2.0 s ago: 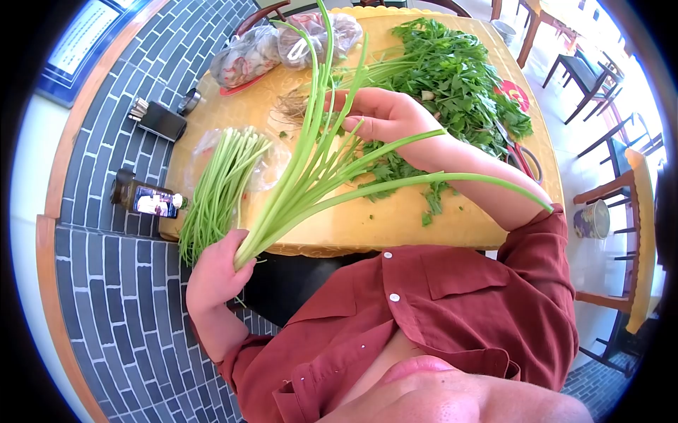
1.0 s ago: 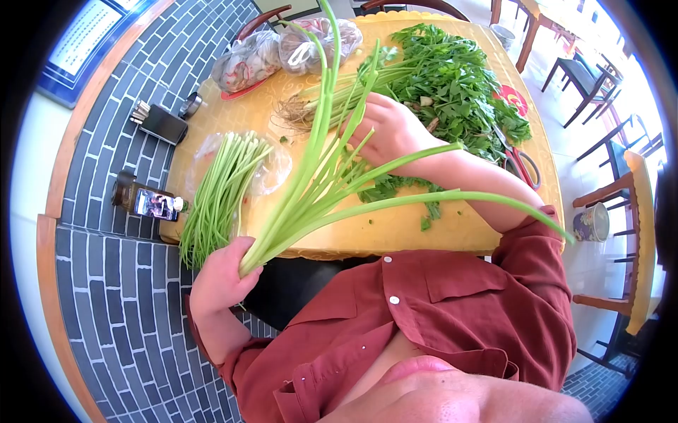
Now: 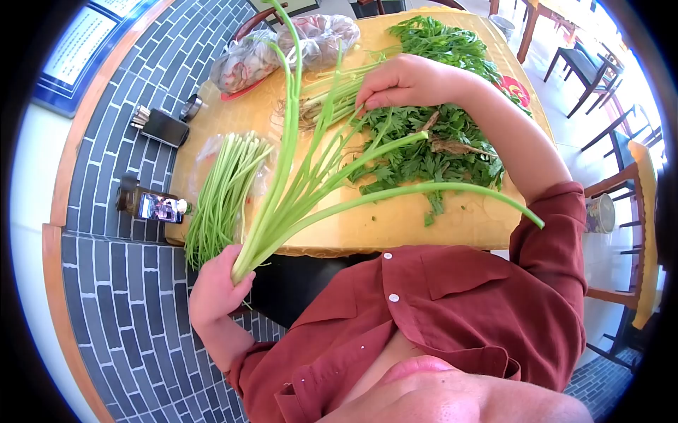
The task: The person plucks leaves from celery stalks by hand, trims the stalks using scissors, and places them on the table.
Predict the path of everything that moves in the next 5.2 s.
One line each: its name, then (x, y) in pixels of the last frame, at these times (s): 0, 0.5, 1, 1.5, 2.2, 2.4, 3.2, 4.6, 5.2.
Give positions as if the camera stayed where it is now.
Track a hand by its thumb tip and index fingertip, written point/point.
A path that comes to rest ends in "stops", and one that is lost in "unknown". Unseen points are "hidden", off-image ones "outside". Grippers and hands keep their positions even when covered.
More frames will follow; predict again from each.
trimmed celery stalk bunch: (286, 203) (292, 199) (175, 205) (154, 299) (195, 209) (197, 206) (200, 218) hidden hidden
leafy celery bunch with root: hidden hidden hidden hidden hidden hidden hidden (373, 38) (369, 57)
left hand: (250, 277)/(245, 252) (252, 272)/(247, 245) (218, 275)/(206, 259) (157, 269)/(155, 267) (188, 162)/(196, 162) (193, 160)/(197, 160) (205, 147)/(219, 139) (313, 55)/(308, 41) (309, 91)/(302, 79)
right hand: (371, 106)/(364, 107) (391, 99)/(385, 94) (434, 37)/(424, 24) (437, 62)/(425, 38) (399, 112)/(379, 98) (395, 122)/(376, 109) (414, 206)/(393, 197) (448, 143)/(440, 132) (453, 146)/(445, 135)

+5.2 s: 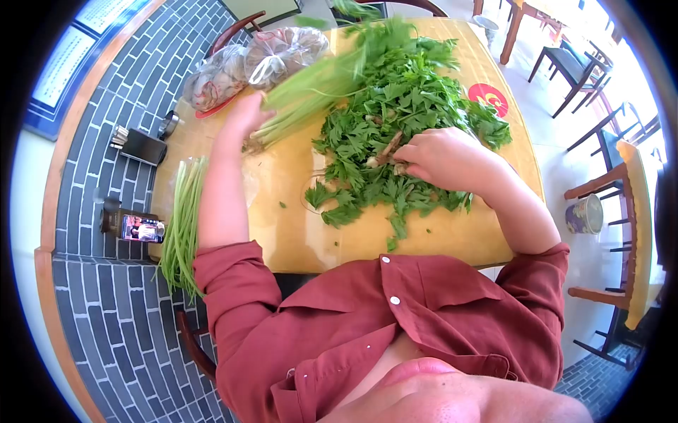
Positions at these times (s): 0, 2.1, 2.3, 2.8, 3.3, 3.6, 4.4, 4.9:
leafy celery bunch with root: (334, 72) outside (273, 112) (313, 154) (294, 133) (294, 106) (299, 104) (310, 117)
left hand: (272, 112)/(266, 99) (294, 69)/(305, 62) (251, 92)/(292, 88) (316, 193)/(326, 161) (293, 133)/(324, 126) (297, 107)/(316, 98) (308, 114)/(322, 119) (327, 127)/(338, 131)
right hand: (414, 171)/(406, 158) outside (282, 80)/(285, 74) (329, 129)/(326, 127) (322, 108)/(290, 96) (371, 96)/(365, 74) (367, 94)/(376, 65) (380, 80)/(383, 75)

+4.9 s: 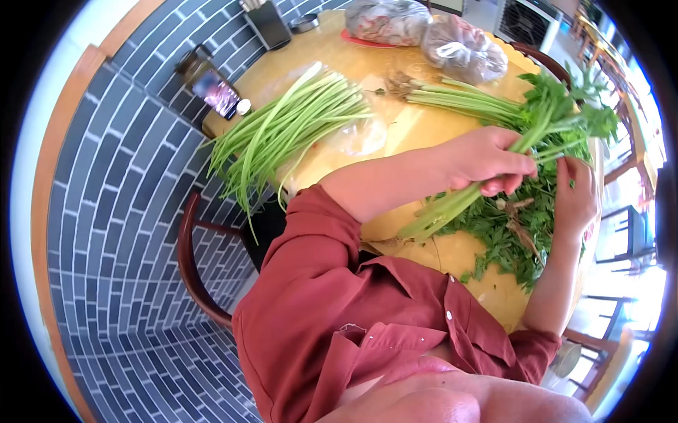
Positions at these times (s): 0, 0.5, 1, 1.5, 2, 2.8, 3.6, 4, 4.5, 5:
leafy celery bunch with root: (521, 146) (521, 151) (523, 144) (525, 138) (529, 133) (528, 128) (542, 161) (537, 156) (544, 171) (541, 172)
left hand: (531, 167)/(529, 175) (532, 172)/(529, 181) (531, 165)/(528, 174) (527, 155)/(527, 164) (524, 152)/(525, 161) (522, 145)/(525, 157) (530, 179)/(528, 189) (535, 172)/(533, 184) stops
right hand: (563, 160)/(568, 159) (583, 161)/(581, 155) (574, 157)/(561, 143) (572, 164)/(574, 163) (567, 166)/(571, 150) (578, 179)/(578, 163) (574, 163)/(573, 153) (584, 188)/(590, 180) (568, 186)/(574, 174) (564, 194)/(572, 186)

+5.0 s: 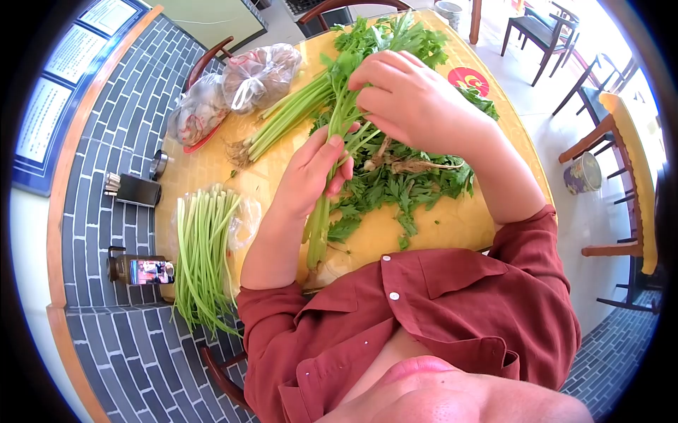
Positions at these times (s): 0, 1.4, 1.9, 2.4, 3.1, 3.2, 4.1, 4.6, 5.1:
leafy celery bunch with root: (339, 125) (322, 122) (333, 137) (332, 130) (311, 115) (308, 114) (303, 118) (307, 134) (311, 136)
left hand: (337, 135)/(355, 129) (326, 133)/(343, 135) (340, 143)/(354, 146) (339, 142)/(351, 144) (315, 135)/(326, 132) (313, 135)/(322, 133) (315, 137)/(322, 134) (322, 142)/(326, 144) (329, 144)/(331, 148)
right hand: (376, 114)/(369, 102) (406, 58)/(398, 54) (385, 60)/(368, 47) (393, 61)/(386, 56) (429, 44)/(422, 31) (414, 63)/(408, 49) (408, 72)/(394, 60) (411, 53)/(403, 38) (420, 51)/(411, 36)

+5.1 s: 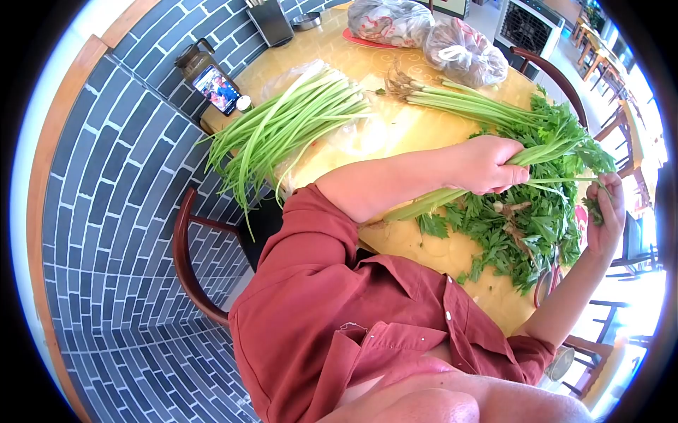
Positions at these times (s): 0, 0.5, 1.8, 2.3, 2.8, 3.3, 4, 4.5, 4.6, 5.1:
leafy celery bunch with root: (519, 159) (519, 162) (533, 152) (535, 157) (536, 161) (535, 161) (538, 165) (538, 171) (538, 170) (534, 150)
right hand: (601, 192)/(605, 177) (602, 186)/(607, 180) (608, 202)/(612, 184) (591, 206)/(594, 200) (595, 192)/(595, 190) (592, 186)/(599, 175) (582, 171)/(593, 159) (585, 172)/(590, 168) (598, 173)/(597, 168) (626, 179)/(635, 162)

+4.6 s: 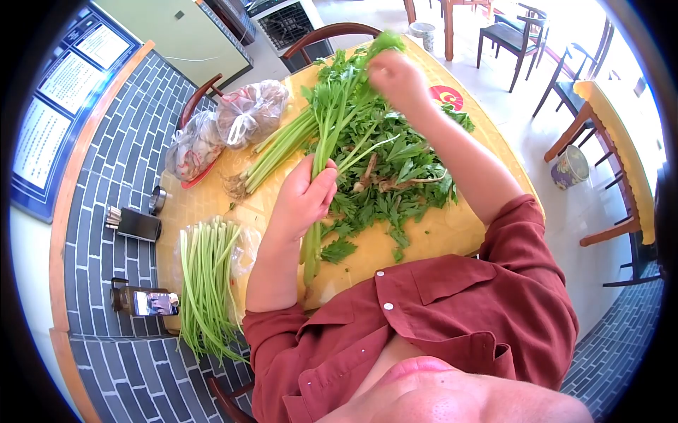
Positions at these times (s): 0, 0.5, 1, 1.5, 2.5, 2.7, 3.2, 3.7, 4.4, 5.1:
leafy celery bunch with root: (324, 148) (299, 147) (305, 147) (301, 149) (283, 147) (296, 148) (275, 150) (228, 160) (240, 176) (279, 171)
left hand: (330, 169)/(333, 166) (312, 167)/(314, 166) (314, 169)/(316, 170) (313, 169)/(315, 166) (293, 166)/(298, 160) (306, 167)/(310, 163) (286, 167)/(291, 163) (241, 173)/(248, 164) (255, 179)/(264, 181) (292, 171)/(298, 176)
right hand: (377, 70)/(373, 67) (389, 40)/(379, 18) (386, 56)/(373, 55) (395, 34)/(390, 29) (382, 66)/(374, 57) (375, 45)/(375, 47) (378, 79)/(363, 55) (375, 68)/(374, 69) (395, 55)/(386, 52) (407, 44)/(401, 38)

